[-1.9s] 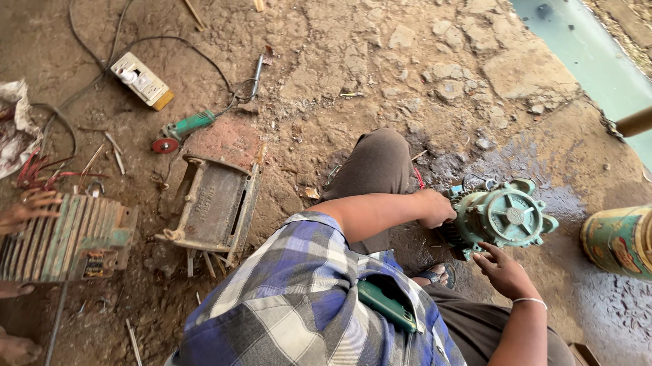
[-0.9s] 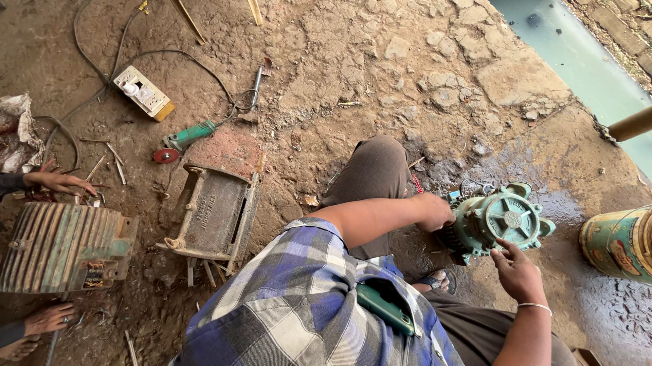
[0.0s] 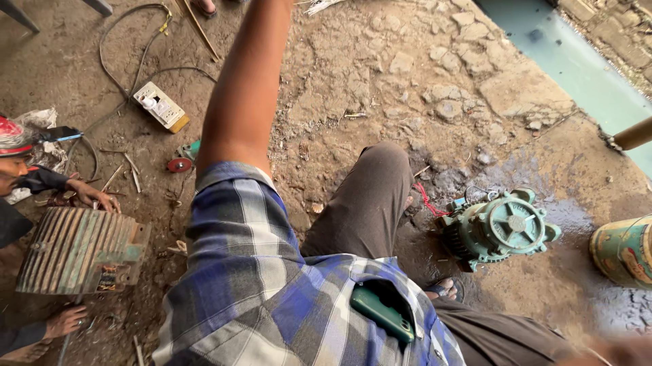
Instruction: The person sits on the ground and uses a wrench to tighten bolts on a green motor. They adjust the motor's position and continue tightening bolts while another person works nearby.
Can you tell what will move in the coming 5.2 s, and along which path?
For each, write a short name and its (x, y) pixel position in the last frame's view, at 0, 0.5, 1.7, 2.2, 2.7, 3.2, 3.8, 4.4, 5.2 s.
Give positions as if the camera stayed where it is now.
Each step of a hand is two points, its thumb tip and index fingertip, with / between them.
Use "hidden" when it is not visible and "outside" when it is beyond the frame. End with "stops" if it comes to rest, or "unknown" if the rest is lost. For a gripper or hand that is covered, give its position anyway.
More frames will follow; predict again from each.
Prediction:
long silver ring wrench: hidden hidden (569, 193) (546, 202) (496, 274) (558, 292) (548, 221) (527, 211) (522, 187)
left hand: (363, 3)/(372, 18) outside (547, 215)/(550, 227) (525, 224)/(527, 239) (488, 289)/(491, 290) (514, 291)/(507, 289) (515, 216)/(520, 215) (506, 231)/(506, 220) (507, 227)/(500, 225)
right hand: (594, 278)/(623, 277) (642, 321)/outside (578, 298)/(592, 293) (573, 287)/(579, 280) (533, 277)/(506, 266) (573, 292)/(567, 280) (574, 215)/(564, 219) (531, 192)/(530, 202) (535, 163)/(522, 171)

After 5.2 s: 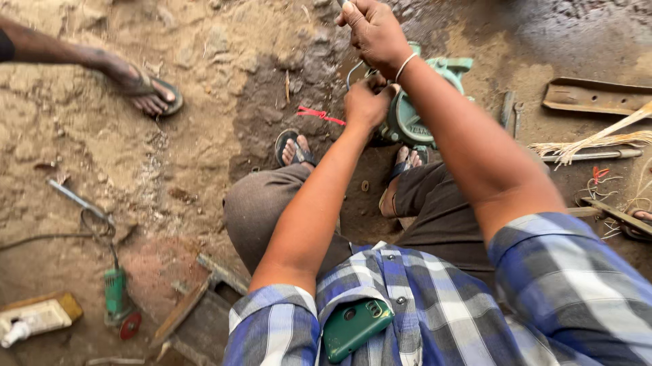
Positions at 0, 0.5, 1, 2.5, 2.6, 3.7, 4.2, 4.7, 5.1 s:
long silver ring wrench: (365, 36) (365, 19) (363, 32) (354, 86) (355, 82) (329, 98) (355, 118) (419, 82) (359, 58)
left hand: (391, 87)/(385, 86) (387, 90)/(384, 90) (385, 92)/(380, 91) (388, 106)/(380, 111) (387, 106)/(380, 112) (404, 140)/(399, 131) (370, 204)/(367, 185) (343, 121)/(343, 105) (288, 106)/(286, 90)
right hand: (349, 4)/(347, 24) (359, 4)/(358, 22) (369, 9)/(369, 26) outside/(302, 17) outside/(287, 29) (264, 90)/(282, 92) (344, 175)/(328, 153) (449, 83)/(456, 70) (327, 35)/(328, 19)

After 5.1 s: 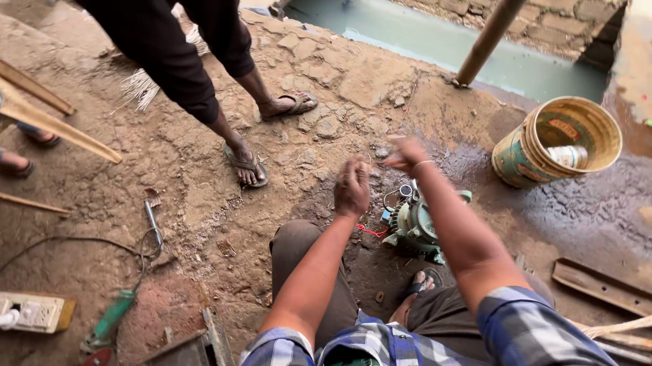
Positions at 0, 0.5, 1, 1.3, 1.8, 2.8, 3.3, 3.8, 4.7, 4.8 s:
long silver ring wrench: (410, 171) (429, 218) (450, 203) (438, 204) (440, 221) (436, 221) (522, 192) (521, 215) (512, 212) (513, 217)
left hand: (362, 167)/(362, 160) (381, 169)/(383, 163) (419, 186)/(420, 171) (415, 186)/(417, 176) (419, 193)/(424, 187) (416, 192)/(423, 184) (417, 191)/(419, 189) (413, 196)/(409, 196) (404, 195)/(402, 191) (404, 193)/(401, 192)
right hand: (391, 150)/(393, 145) (434, 236)/(438, 214) (462, 198)/(465, 211) (444, 216)/(458, 213) (442, 232)/(458, 230) (442, 239)/(452, 233) (510, 220)/(509, 214) (513, 222)/(505, 222) (506, 215)/(496, 217) (506, 216)/(496, 217)

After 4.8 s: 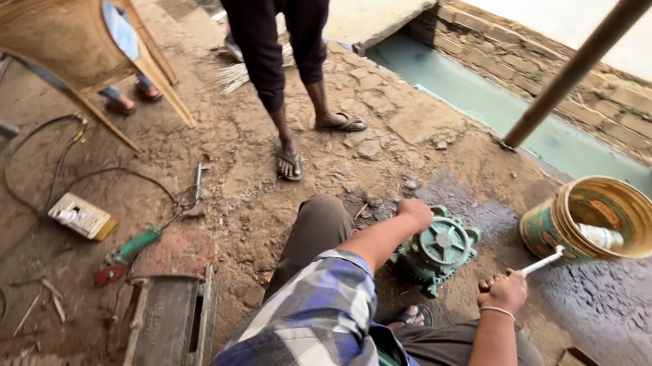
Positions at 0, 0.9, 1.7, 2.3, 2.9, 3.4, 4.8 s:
left hand: (424, 215)/(422, 215) (439, 219)/(429, 212) (443, 217)/(438, 209) (439, 218)/(438, 207) (442, 215)/(442, 207) (420, 214)/(425, 211) (385, 283)/(392, 287)
right hand: (521, 267)/(510, 266) (511, 274)/(501, 271) (519, 273)/(504, 272) (511, 273)/(497, 271) (515, 275)/(502, 272) (507, 264)/(498, 265) (528, 314)/(518, 321)

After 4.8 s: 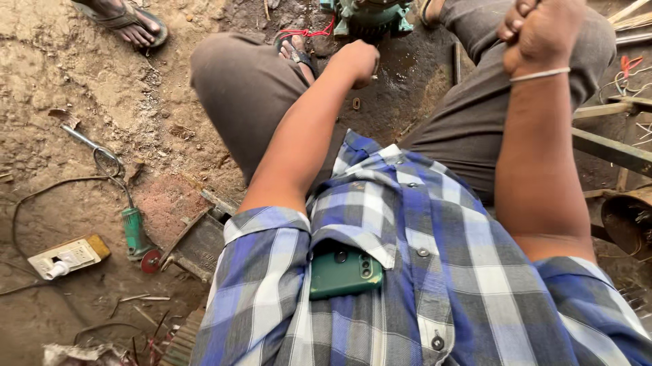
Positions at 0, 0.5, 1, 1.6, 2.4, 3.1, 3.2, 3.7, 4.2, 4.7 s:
long silver ring wrench: hidden hidden (480, 10) (466, 8) (457, 11) (466, 11) (463, 2) (463, 8) (474, 21) (474, 21)

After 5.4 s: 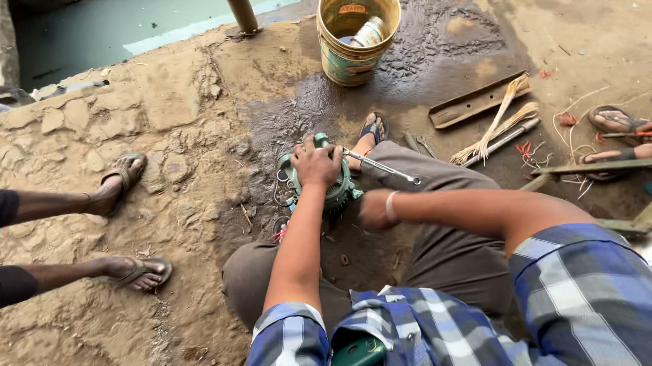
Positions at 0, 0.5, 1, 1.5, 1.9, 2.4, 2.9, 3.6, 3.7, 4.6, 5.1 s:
long silver ring wrench: (382, 167) (380, 160) (380, 161) (383, 147) (376, 156) (387, 146) (395, 133) (352, 113) (328, 121) (392, 151) (325, 101)
left hand: (343, 150)/(335, 147) (341, 149)/(334, 147) (339, 150)/(330, 148) (340, 146)/(331, 142) (340, 139)/(333, 137) (346, 144)/(339, 140) (348, 144)/(340, 138) (342, 151)/(335, 142) (333, 134)/(319, 128) (248, 130)/(244, 127) (267, 130)/(263, 125)
right hand: (377, 234)/(383, 228) (387, 195)/(396, 191) (458, 176)/(453, 171) (437, 117)/(422, 122) (419, 172)/(420, 179) (404, 202)/(403, 198) (393, 179)/(395, 175) (339, 74)/(343, 77) (294, 94)/(298, 101) (405, 168)/(409, 159) (321, 109)/(330, 106)

